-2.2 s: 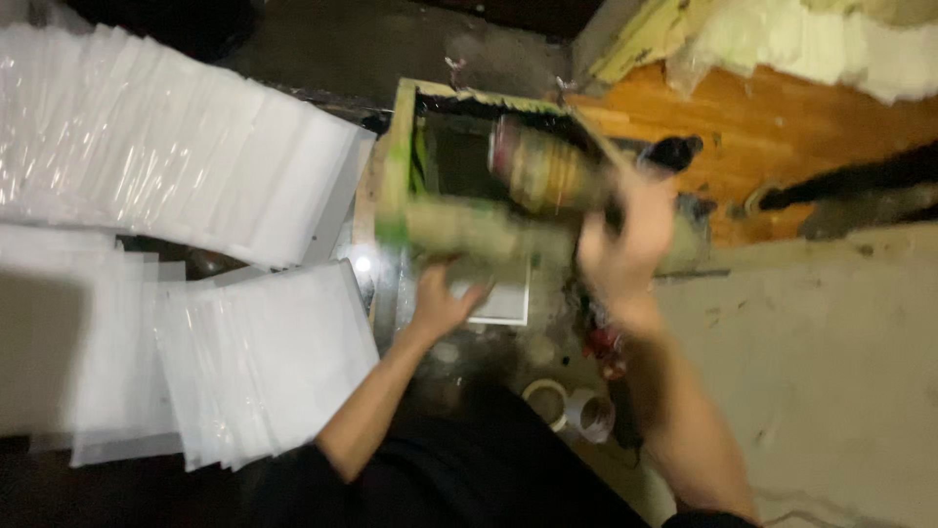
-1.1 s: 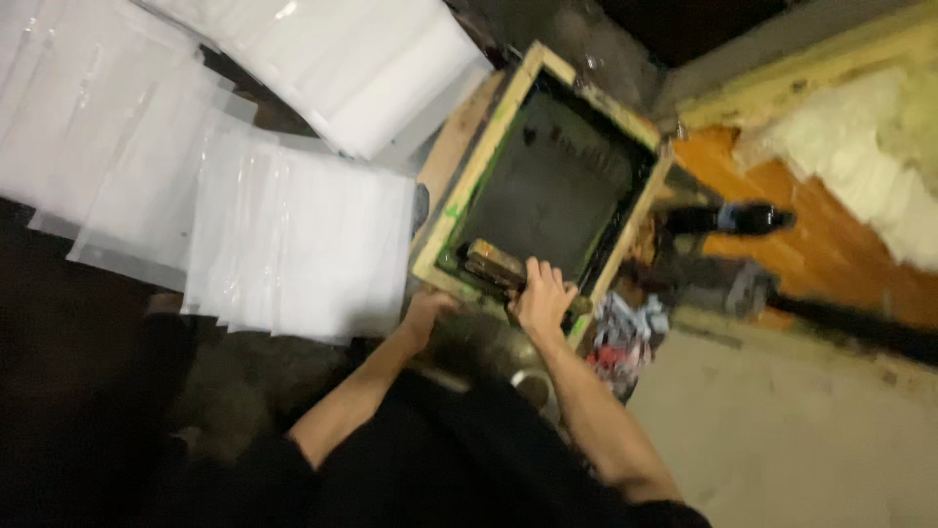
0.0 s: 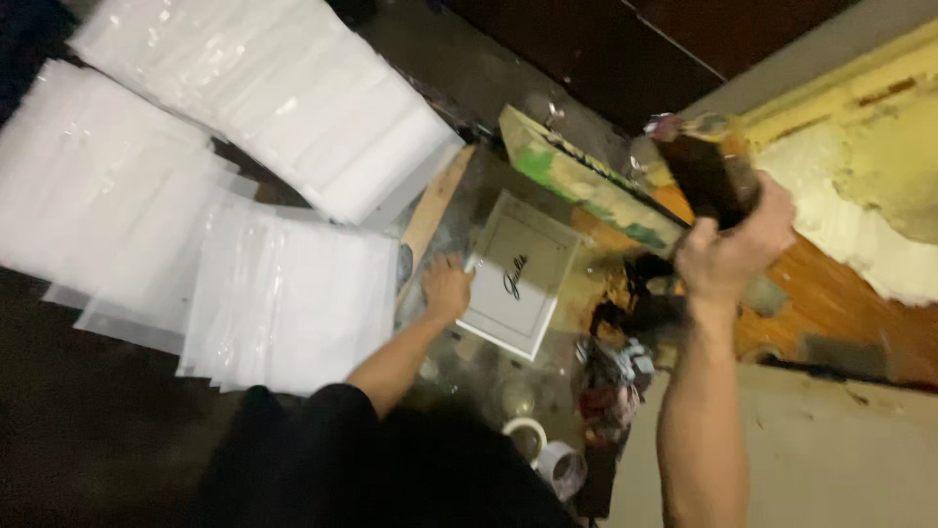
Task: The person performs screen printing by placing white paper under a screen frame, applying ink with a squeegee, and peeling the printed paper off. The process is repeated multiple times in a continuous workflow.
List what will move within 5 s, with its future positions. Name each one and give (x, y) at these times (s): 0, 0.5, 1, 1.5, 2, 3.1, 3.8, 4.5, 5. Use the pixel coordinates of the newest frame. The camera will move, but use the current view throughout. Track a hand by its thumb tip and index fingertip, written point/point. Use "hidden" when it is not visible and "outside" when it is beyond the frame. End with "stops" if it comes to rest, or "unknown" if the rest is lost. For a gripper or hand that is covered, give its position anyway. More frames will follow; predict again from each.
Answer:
wooden screen printing frame: (608, 198) (630, 172) (646, 154) (679, 163) (673, 174) (527, 244) (530, 239) (651, 182) (649, 154)
wooden squeegee: (711, 176) (730, 134) (744, 105) (765, 139) (759, 148) (515, 319) (520, 286) (751, 144) (750, 107)
translucent white sheet: (517, 274) (337, 159) (266, 85) stops
translucent white sheet: hidden hidden (408, 313) (526, 269) (540, 269) hidden hidden (523, 275) (330, 221)
left hand: (473, 272)/(458, 261) (278, 162)/(255, 161) (425, 333)/(436, 307) (538, 296)/(548, 269) (551, 282)/(556, 256) (449, 329)/(449, 333) (468, 310)/(448, 331) (470, 272)/(455, 279) (265, 238)/(259, 249)

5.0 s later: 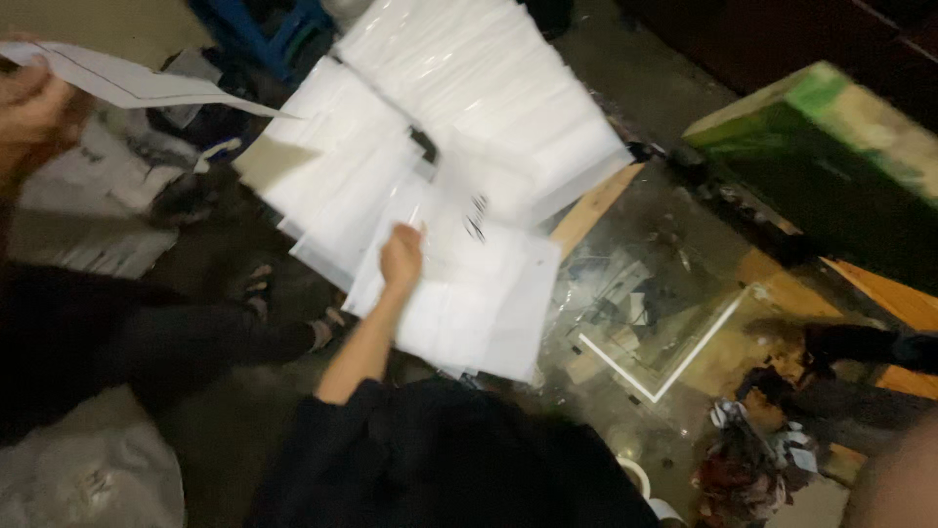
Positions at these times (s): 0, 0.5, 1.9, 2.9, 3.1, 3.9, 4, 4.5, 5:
wooden screen printing frame: (863, 221) (869, 194) (856, 279) (680, 293) (679, 290) (718, 289) (774, 289) (903, 268) (906, 268)
wooden squeegee: outside outside outside (643, 348) (629, 361) (694, 366) (812, 348) outside outside
translucent white sheet: (478, 223) (400, 152) hidden hidden hidden hidden hidden hidden hidden
translucent white sheet: hidden (517, 308) (674, 321) hidden hidden hidden (673, 366) (641, 292) (398, 171)
left hand: (422, 226)/(415, 234) (528, 335)/(543, 312) (685, 351)/(686, 317) (547, 329)/(551, 348) (547, 336)/(545, 349) (600, 326)/(587, 340) (660, 339)/(637, 334) (587, 278)/(581, 282) (371, 202)/(338, 193)

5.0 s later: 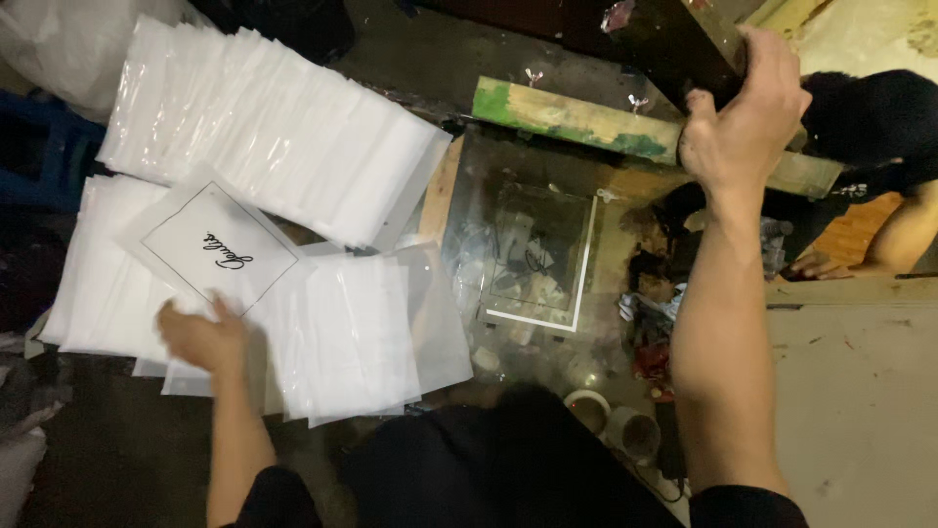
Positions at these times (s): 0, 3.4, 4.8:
wooden screen printing frame: (638, 135) (629, 121) (544, 245)
wooden squeegee: (689, 51) (713, 86) (537, 296)
left hand: (213, 295)/(169, 304) (526, 275)/(521, 238) (472, 336)/(466, 325)
right hand: (695, 100)/(735, 35) (695, 104)/(735, 88) (544, 320)/(533, 276)

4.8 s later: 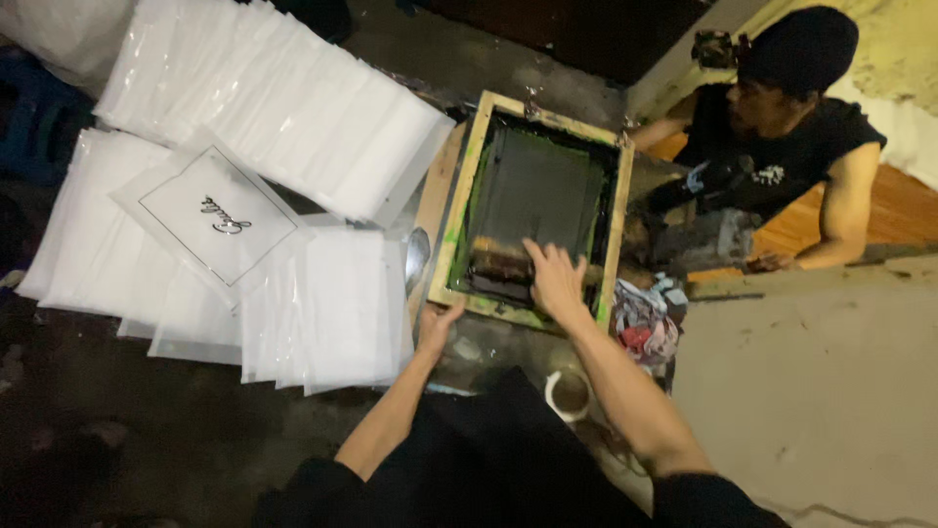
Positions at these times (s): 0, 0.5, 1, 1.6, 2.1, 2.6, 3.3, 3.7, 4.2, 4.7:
wooden screen printing frame: (536, 217) (535, 216) (536, 209) (618, 107) (594, 104) (584, 105) (641, 95) (645, 87) (637, 96) (532, 202)
wooden squeegee: (528, 264) (529, 265) (538, 202) (680, 49) (683, 42) (671, 46) (676, 21) (675, 16) (671, 28) (555, 160)
translucent white sheet: hidden hidden hidden (527, 230) (327, 103) (247, 55) stops
translucent white sheet: hidden hidden hidden hidden hidden (352, 297) (519, 224) (524, 224) (529, 221) hidden
left hand: (464, 300)/(456, 292) (456, 306)/(463, 307) (452, 306)/(453, 297) (482, 227)/(466, 226) (299, 141)/(297, 156) (380, 293)/(357, 259) (547, 251)/(539, 217) (558, 246)/(546, 215) (563, 236)/(544, 208) (466, 283)/(436, 281)
right hand: (533, 287)/(525, 245) (535, 271)/(532, 249) (537, 222)/(541, 196) (683, 102)/(711, 47) (698, 81)/(702, 125) (677, 83)/(703, 34) (673, 63)/(711, 10) (675, 52)/(715, 2) (671, 74)/(708, 16) (547, 180)/(552, 152)

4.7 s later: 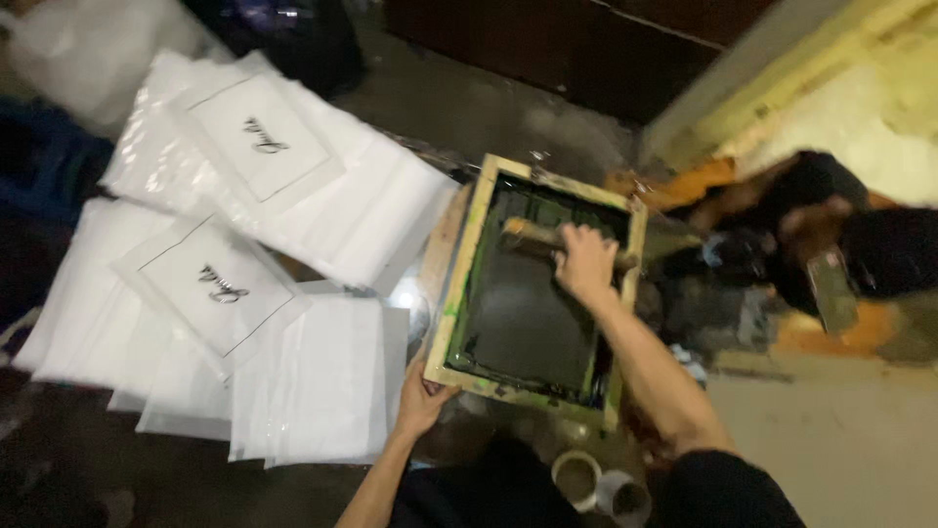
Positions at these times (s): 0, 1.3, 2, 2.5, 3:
wooden screen printing frame: (539, 290) (531, 296) (591, 210) (602, 217) (618, 227)
wooden squeegee: (564, 245) (549, 254) hidden hidden (737, 191)
translucent white sheet: (217, 285) (217, 285) (217, 285) (217, 285) (137, 309)
left hand: (467, 378)/(437, 371) (455, 383)/(426, 375) (242, 333)/(230, 318) (139, 340)/(155, 353) (137, 346)/(116, 374)
right hand: (556, 264)/(562, 237) (543, 274)/(545, 243) (707, 242)/(713, 260) unknown

